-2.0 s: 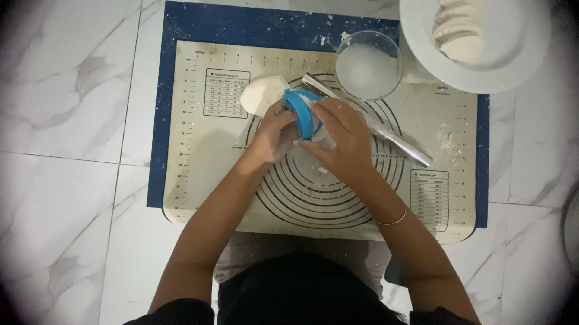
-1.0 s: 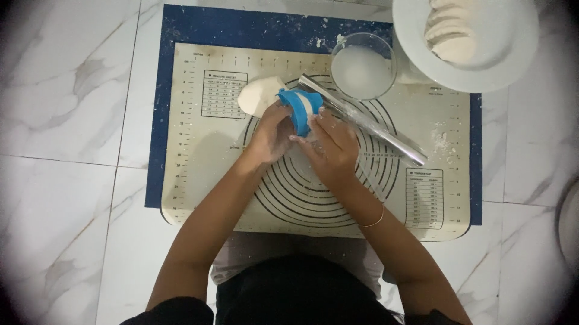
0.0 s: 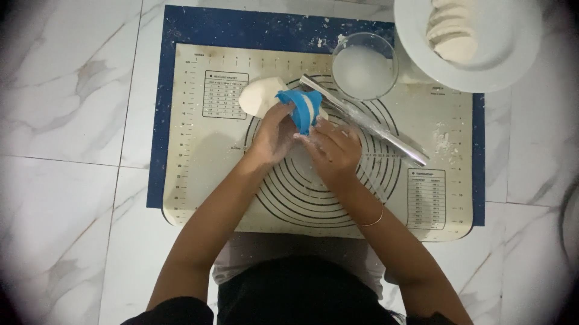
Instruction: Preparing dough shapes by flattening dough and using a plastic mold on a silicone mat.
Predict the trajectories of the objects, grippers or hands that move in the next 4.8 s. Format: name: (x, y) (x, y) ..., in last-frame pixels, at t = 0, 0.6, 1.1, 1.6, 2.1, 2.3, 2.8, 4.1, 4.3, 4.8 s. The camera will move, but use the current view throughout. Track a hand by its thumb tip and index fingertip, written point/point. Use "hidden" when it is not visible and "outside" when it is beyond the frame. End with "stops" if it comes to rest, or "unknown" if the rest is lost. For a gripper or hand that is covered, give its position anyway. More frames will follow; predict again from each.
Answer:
blue plastic dumpling mold: (300, 109) (299, 108) (291, 101) (272, 92) (275, 96) (276, 94) (291, 101) (333, 105) (335, 105) (336, 110)
molded half-moon dumpling: (308, 107) (307, 105) (297, 98) (278, 89) (281, 92) (282, 91) (297, 98) (332, 112) (330, 112) (325, 115)
strip of scrap dough: (320, 116) (317, 127) (312, 128) stops
left hand: (292, 103)/(303, 100) (289, 101)/(300, 100) (280, 93)/(287, 93) (261, 89)/(268, 80) (264, 90)/(271, 81) (265, 89)/(273, 78) (281, 97)/(289, 82) (322, 123)/(320, 117) (319, 120)/(318, 115) (304, 108)/(316, 102)
right hand: (295, 135)/(305, 132) (301, 139)/(327, 114) (298, 141)/(316, 123) (322, 119)/(320, 119) (322, 125)/(323, 123) (324, 132)/(320, 125) (328, 140)/(324, 124) (342, 118)/(347, 124) (348, 116)/(349, 123) (365, 107)/(358, 122)

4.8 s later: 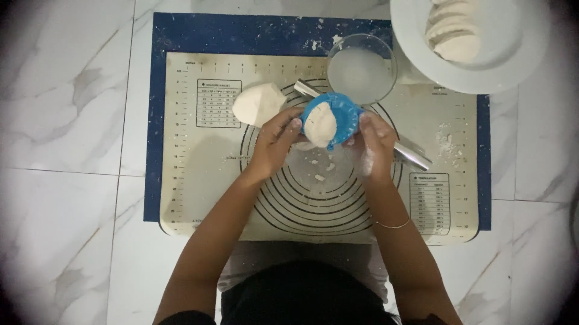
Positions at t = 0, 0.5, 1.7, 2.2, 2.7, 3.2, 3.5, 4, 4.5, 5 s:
blue plastic dumpling mold: (331, 118) (331, 107) (326, 106) (321, 115) (324, 113) (304, 111) (289, 105) (282, 101) (283, 101) (287, 104)
molded half-moon dumpling: (320, 125) (322, 120) (328, 125) (322, 136) (331, 136) (341, 123) (342, 126) (334, 127) (345, 122) (526, 29)
left hand: (298, 117)/(311, 110) (303, 117)/(312, 108) (312, 124)/(314, 113) (309, 123)/(311, 115) (305, 123)/(304, 107) (279, 106)/(277, 89) (261, 97)/(260, 84) (255, 93)/(254, 82) (255, 93)/(257, 83) (261, 97)/(260, 84)
right hand: (362, 115)/(355, 130) (354, 129)/(357, 110) (322, 140)/(331, 116) (317, 150)/(320, 125) (320, 140)/(329, 124) (334, 126)/(339, 115) (341, 121)/(343, 110) (333, 126)/(345, 106) (352, 124)/(350, 102) (513, 43)/(531, 7)

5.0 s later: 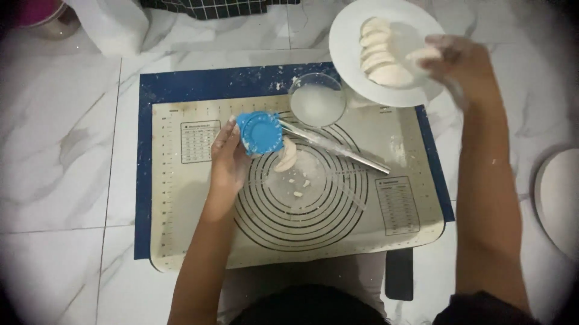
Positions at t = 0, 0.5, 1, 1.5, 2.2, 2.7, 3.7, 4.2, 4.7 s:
blue plastic dumpling mold: (261, 133) (268, 141) (274, 144) (274, 144) (280, 134) (284, 140) (288, 140) (285, 138) (281, 134)
molded half-moon dumpling: (422, 57) (414, 24) (409, 23) (408, 34) stops
translucent plastic knife: (349, 194) (349, 194) (349, 194) (349, 194) (338, 183) (322, 169) (302, 174) (301, 178) (295, 165)
left hand: (237, 129)/(236, 120) (246, 134)/(246, 123) (251, 137)/(253, 126) (251, 136)/(251, 125) (255, 132)/(251, 117) (265, 139)/(261, 125) (271, 140)/(271, 134) (263, 137)/(257, 125) (259, 136)/(253, 128)
right hand: (420, 67)/(426, 43) (417, 30)/(413, 19) (411, 18)/(406, 11) (413, 4)/outside (340, 192)/(346, 188) (340, 194)/(335, 172) (323, 203)/(306, 179) (321, 197)/(311, 176) (315, 193)/(306, 171)

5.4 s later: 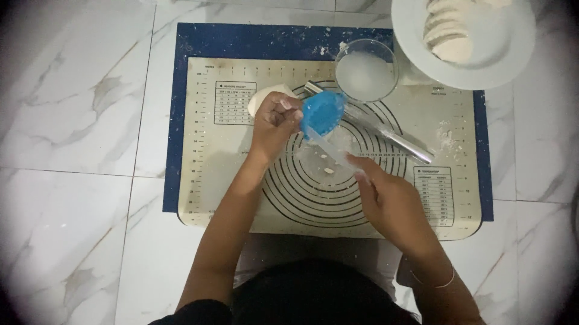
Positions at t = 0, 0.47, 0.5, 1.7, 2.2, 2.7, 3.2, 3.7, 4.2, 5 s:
blue plastic dumpling mold: (322, 113) (326, 116) (325, 116) (317, 107) (320, 111) (325, 116) (319, 117) (314, 123) (318, 130) (287, 97)
translucent plastic knife: (335, 153) (337, 154) (337, 153) (336, 151) (342, 151) (342, 156) (367, 139) (351, 133) (359, 148) (391, 191)
left hand: (301, 111)/(291, 109) (314, 116)/(307, 114) (313, 116)/(306, 113) (295, 107)/(284, 105) (299, 109)/(289, 107) (307, 114)/(299, 110) (300, 108)/(293, 100) (303, 112)/(299, 98) (308, 117)/(307, 101) (261, 94)/(253, 82)
right hand: (364, 176)/(352, 156) (360, 184)/(346, 162) (361, 184)/(346, 161) (359, 181)/(352, 160) (370, 182)/(360, 162) (369, 187)/(355, 165) (387, 175)/(381, 146) (372, 166)/(360, 142) (382, 177)/(372, 153) (297, 188)/(344, 148)

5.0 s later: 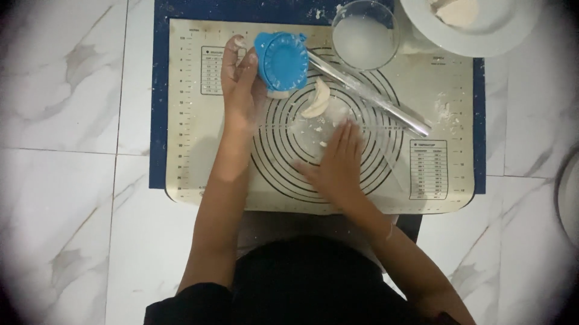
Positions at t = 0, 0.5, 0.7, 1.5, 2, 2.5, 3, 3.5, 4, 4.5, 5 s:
blue plastic dumpling mold: (282, 61) (285, 63) (285, 63) (286, 63) (285, 64) (285, 63) (284, 64) (283, 64) (242, 45) (189, 88) (191, 96)
strip of scrap dough: (318, 101) (318, 101) (311, 104) (314, 132) hidden hidden hidden hidden hidden (325, 116) (329, 113)
left hand: (254, 58)/(244, 44) (255, 59)/(245, 42) (254, 59)/(245, 42) (257, 59)/(246, 41) (255, 59)/(247, 43) (258, 57)/(247, 43) (256, 58)/(246, 45) (255, 59)/(246, 45) (217, 55)/(206, 41) (168, 86)/(162, 73) (173, 119)/(170, 105)
right hand: (292, 162)/(341, 121) (305, 132)/(337, 89) (290, 148)/(313, 89) (300, 146)/(310, 101) (307, 123)/(318, 121) (306, 125)/(322, 124) (309, 111)/(315, 113) (315, 106)/(315, 110) (315, 105)/(314, 104) (319, 99)/(325, 102) (341, 124)/(343, 106)

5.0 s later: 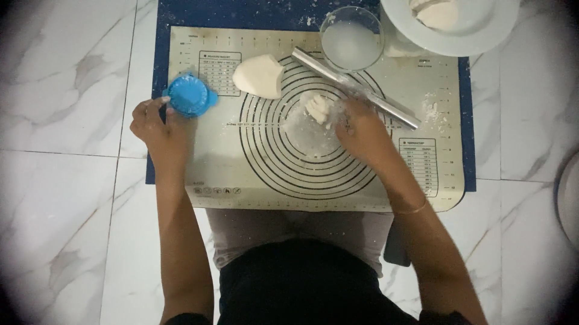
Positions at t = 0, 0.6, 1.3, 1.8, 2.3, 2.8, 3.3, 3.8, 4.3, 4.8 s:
large lump of dough: (259, 76) (259, 76) (259, 76) (259, 76) (259, 76) (259, 76) (262, 67) (256, 67) (253, 63) (238, 58)
left hand: (171, 116)/(168, 103) (212, 128)/(212, 116) (205, 136)/(203, 126) (282, 166)/(268, 129) (306, 162)/(279, 114) (313, 138)/(293, 83) (269, 59)/(263, 42) (274, 61)/(267, 55) (268, 54)/(266, 61) (234, 38)/(245, 39)
right hand: (329, 120)/(332, 104) (329, 127)/(333, 122) (290, 175)/(289, 130) (325, 180)/(361, 153) (319, 158)/(342, 128) (316, 157)/(321, 132) (306, 110)/(304, 97) (293, 56)/(292, 62) (284, 59)/(285, 53) (246, 50)/(262, 66)

